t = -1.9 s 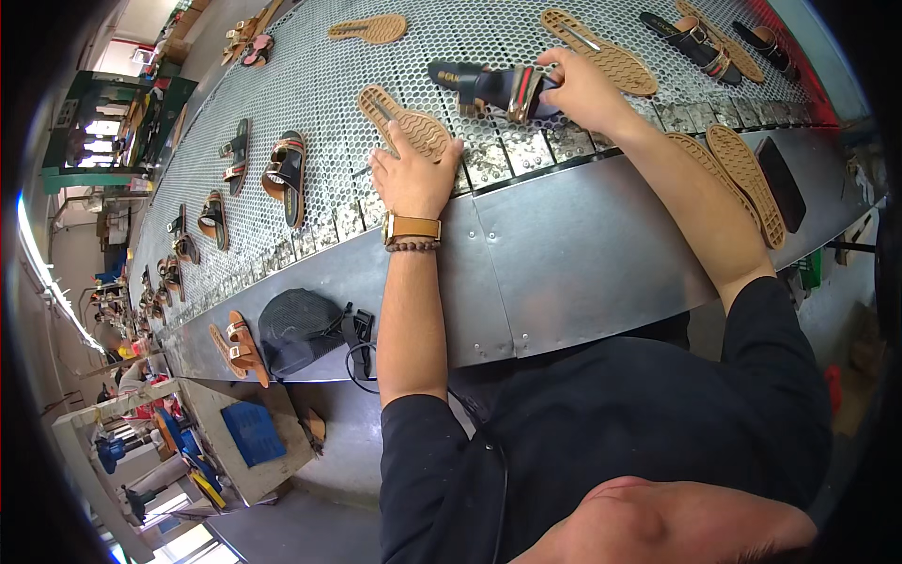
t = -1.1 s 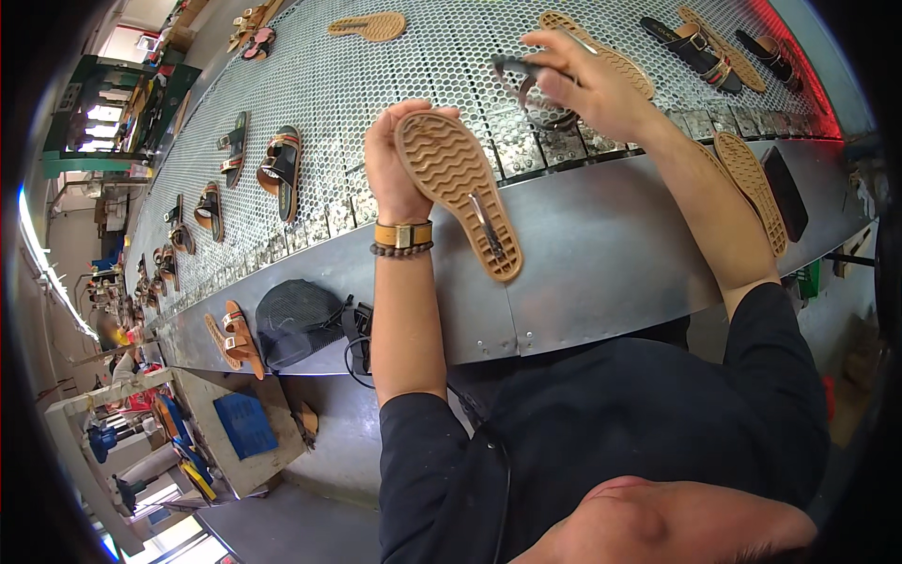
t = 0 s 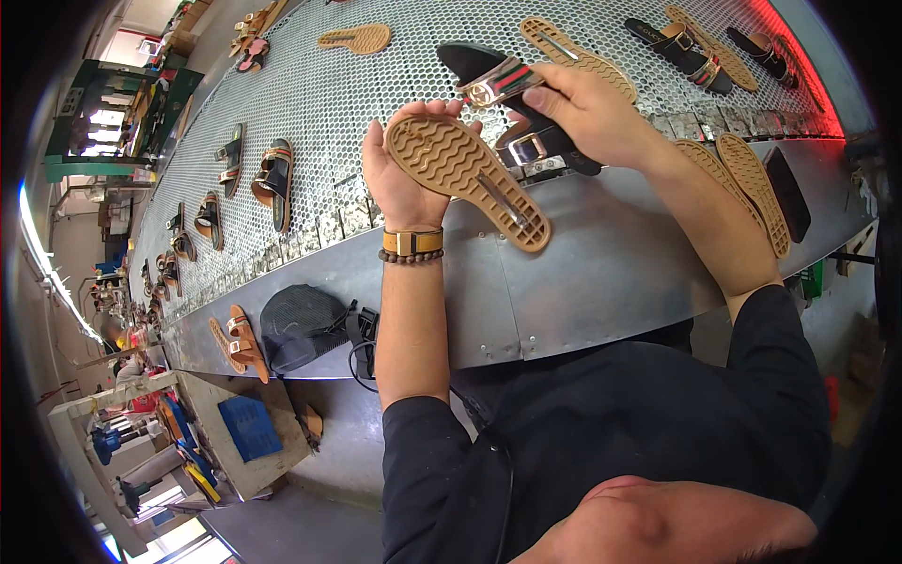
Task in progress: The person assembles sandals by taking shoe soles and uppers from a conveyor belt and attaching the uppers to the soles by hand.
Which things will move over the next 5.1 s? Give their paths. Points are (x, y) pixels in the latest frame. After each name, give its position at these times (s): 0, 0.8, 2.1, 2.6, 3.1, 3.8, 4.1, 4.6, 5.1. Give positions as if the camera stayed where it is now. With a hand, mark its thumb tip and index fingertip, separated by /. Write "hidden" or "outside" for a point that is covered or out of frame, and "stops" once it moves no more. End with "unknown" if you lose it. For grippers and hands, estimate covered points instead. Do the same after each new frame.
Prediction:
tan rubber sole: (468, 176) hidden hidden (552, 122) (592, 108) (628, 95) (632, 79) (657, 161) hidden
black sandal upper with striped strap: (519, 110) (518, 170) (583, 151) (561, 88) (659, 136) (665, 117) (675, 152) (659, 162) (674, 181)
left hand: (379, 124)/(423, 104) (441, 119)/(460, 96) (548, 112)/(545, 81) (453, 88)/(476, 73) (619, 132)/(598, 71) (674, 136)/(639, 73) (639, 101)/(641, 82) (634, 86)/(636, 81) (650, 91)/(653, 101)
right hand: (525, 99)/(511, 88) (529, 128)/(512, 159) (594, 122)/(588, 128) (644, 61)/(616, 49) (660, 119)/(639, 89) (674, 144)/(680, 99) (668, 107)/(671, 94) (664, 98)/(653, 82) (663, 96)/(662, 114)

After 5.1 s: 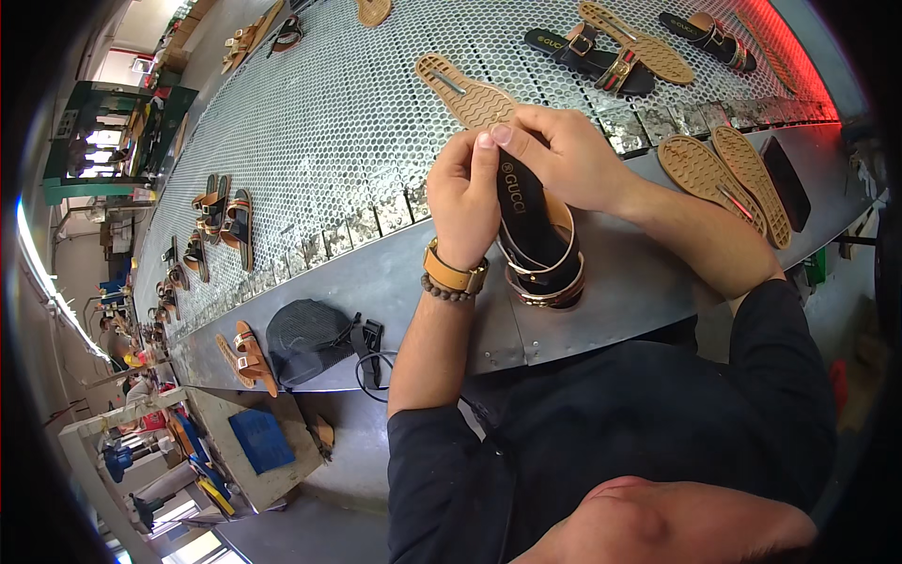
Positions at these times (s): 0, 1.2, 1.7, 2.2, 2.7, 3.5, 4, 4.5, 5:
tan rubber sole: hidden (525, 145) (344, 130) stops
black sandal upper with striped strap: (533, 219) (519, 131) (340, 126) stops
tan rubber sole: (465, 93) (465, 93) (465, 93) (468, 101) (476, 133) (574, 147) (594, 140) (620, 135) (626, 133)
black sandal upper with striped strap: (592, 61) (592, 61) (582, 53) (623, 40) (610, 122) (629, 86) (652, 76) (677, 75) (681, 74)
left hand: (483, 135)/(502, 139) (491, 125)/(516, 110) (402, 129)/(405, 118) (513, 149)/(476, 144) (384, 121)/(392, 93) (538, 94)/(528, 66) (570, 106)/(553, 54) (603, 102)/(576, 49) (593, 85)/(582, 47)
right hand: (495, 138)/(515, 150) (545, 103)/(544, 123) (616, 66)/(634, 65) (627, 31)/(642, 28) (629, 135)/(632, 117) (647, 65)/(612, 69) (667, 59)/(635, 56) (689, 57)/(657, 54) (693, 55)/(664, 51)

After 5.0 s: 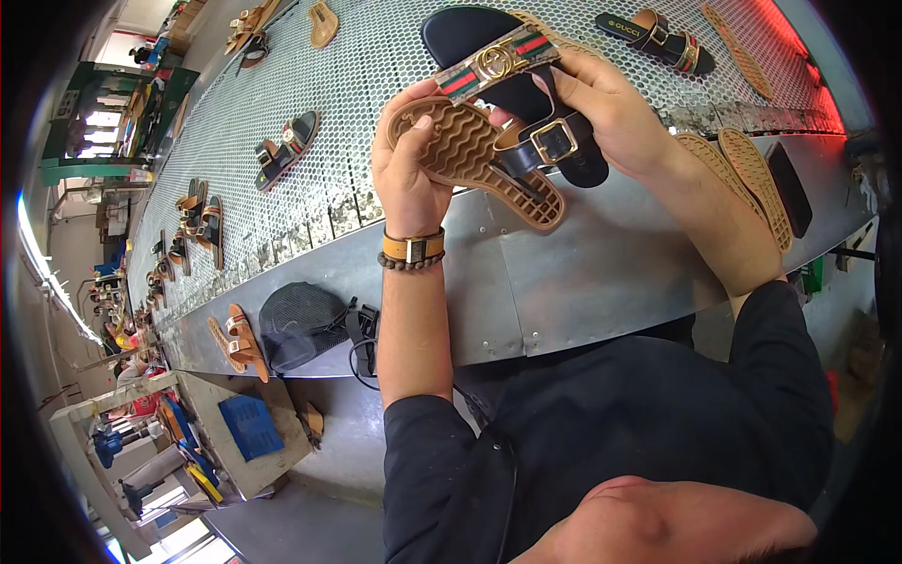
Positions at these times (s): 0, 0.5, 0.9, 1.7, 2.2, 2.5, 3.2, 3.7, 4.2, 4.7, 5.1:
tan rubber sole: (476, 161) (521, 151) (560, 141) (603, 133) (639, 125) (654, 124) (700, 117) (716, 116) (749, 115) (751, 116) (741, 106)
black sandal upper with striped strap: (516, 94) (541, 91) (559, 86) (589, 82) (611, 78) (625, 76) (649, 74) (668, 72) (686, 72) (699, 72) (708, 74)
left hand: (428, 122)/(427, 83) (444, 112)/(448, 76) (456, 118)/(464, 70) (501, 110)/(489, 65) (522, 104)/(506, 62) (530, 101)/(516, 58) (563, 92)/(543, 52) (578, 97)/(557, 48) (601, 92)/(581, 42) (607, 79)/(593, 42) (609, 68)/(597, 38)
right hand: (542, 66)/(509, 70) (563, 66)/(526, 75) (578, 63)/(541, 70) (602, 65)/(562, 67) (622, 61)/(583, 65) (634, 61)/(596, 63) (654, 60)/(618, 63) (671, 59)/(635, 61) (685, 58)/(654, 62) (697, 58)/(669, 63) (712, 59)/(671, 50)

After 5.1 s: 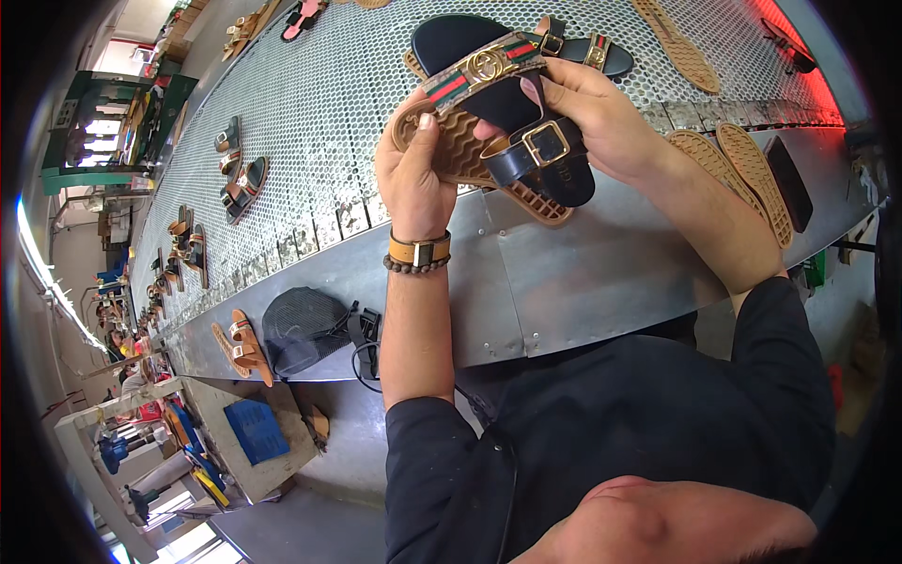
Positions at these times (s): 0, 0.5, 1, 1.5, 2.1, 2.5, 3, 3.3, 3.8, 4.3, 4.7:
tan rubber sole: (469, 158) (472, 154) (506, 170) (522, 166) (550, 148) (562, 127) (596, 126) (584, 100) (634, 109) (649, 91) (689, 151)
black sandal upper with striped strap: (503, 106) (514, 107) (530, 152) (549, 153) (578, 143) (598, 135) (625, 133) (596, 73) (692, 135) (687, 107) (677, 105)
left hand: (429, 120)/(426, 88) (404, 121)/(422, 79) (455, 111)/(470, 81) (471, 106)/(490, 78) (465, 93)/(529, 55) (523, 78)/(541, 51) (576, 89)/(577, 68) (474, 68)/(500, 47) (647, 120)/(625, 61) (684, 132)/(640, 61) (636, 76)/(644, 65)
right hand: (529, 79)/(487, 82) (550, 76)/(505, 87) (535, 126)/(520, 148) (550, 127)/(547, 157) (574, 119)/(574, 148) (599, 114)/(595, 130) (629, 110)/(625, 119) (677, 54)/(641, 51) (672, 102)/(651, 79) (686, 132)/(691, 98) (684, 113)/(686, 92)

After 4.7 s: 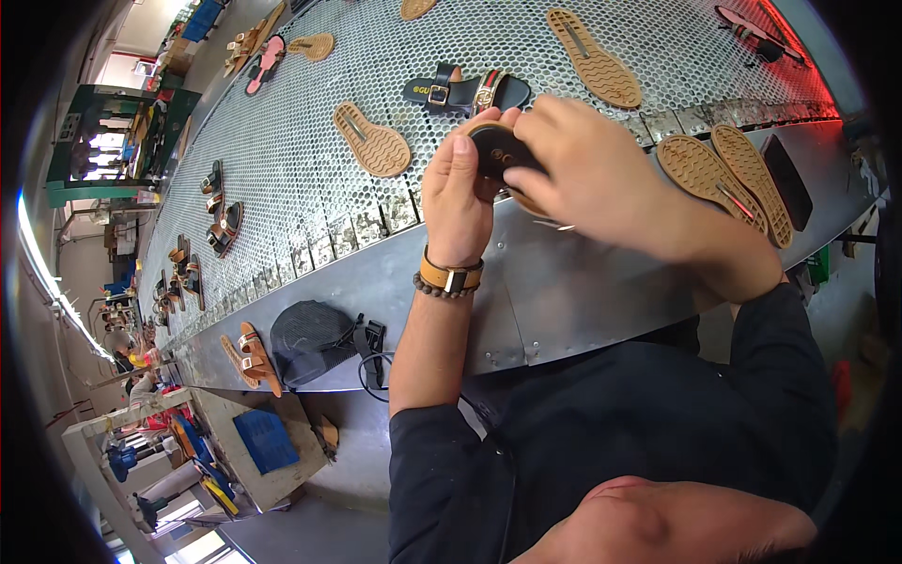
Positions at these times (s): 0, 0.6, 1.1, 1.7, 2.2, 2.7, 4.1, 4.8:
tan rubber sole: (524, 200) (370, 162) (288, 149) (299, 112) stops
black sandal upper with striped strap: (505, 155) (550, 208) (286, 145) (295, 109) stops
tan rubber sole: (372, 141) (372, 141) (372, 141) (381, 136) (420, 117) (517, 145) (598, 148) (647, 135)
black sandal upper with striped strap: (468, 92) (468, 92) (477, 94) (535, 107) (580, 153) (594, 87) (635, 153) (667, 145)
left hand: (460, 134)/(494, 110) (500, 126)/(501, 130) (306, 184)/(308, 179) (427, 154)/(386, 154) (341, 143)/(341, 131) (416, 108)/(454, 76) (549, 90)/(591, 81) (626, 81)/(634, 62)
right hand: (516, 161)/(528, 134) (518, 138)/(517, 157) (531, 126)/(515, 86) (570, 80)/(569, 59) (606, 182)/(570, 146) (610, 88)/(586, 74) (630, 118)/(634, 153) (681, 117)/(663, 128)

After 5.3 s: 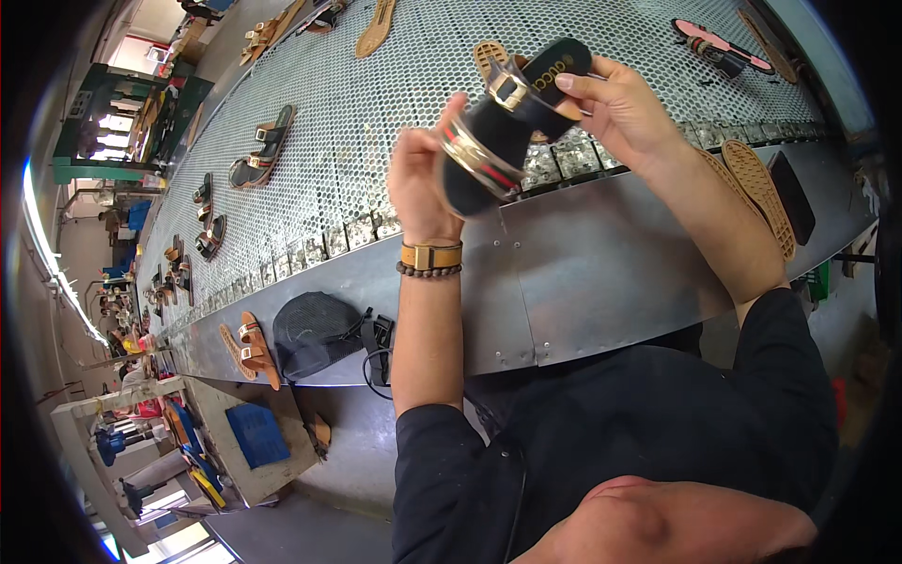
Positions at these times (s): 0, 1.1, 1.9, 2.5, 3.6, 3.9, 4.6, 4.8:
tan rubber sole: (507, 138) (520, 125) (583, 182) (573, 184) (428, 107) stops
black sandal upper with striped strap: (510, 127) (569, 137) (590, 186) (576, 177) (425, 103) stops
tan rubber sole: (492, 61) (492, 61) (492, 61) (492, 61) (492, 61) (511, 87) (572, 113) (612, 144)
sandal upper with pink underside: (720, 48) (720, 48) (720, 48) (720, 48) (716, 44) (672, 43) (665, 56) (658, 49)
left hand: (403, 128)/(437, 113) (572, 158)/(546, 92) (541, 110)/(573, 100) (510, 100)/(533, 86) (472, 94)/(468, 83) (554, 137)/(521, 115) (498, 88)/(510, 76) (545, 89)/(562, 73)
right hand: (562, 76)/(549, 72) (588, 161)/(587, 107) (595, 120)/(566, 126) (592, 113)/(569, 160) (721, 41)/(728, 24) (688, 61)/(693, 37) (664, 81)/(662, 52) (666, 81)/(666, 51)

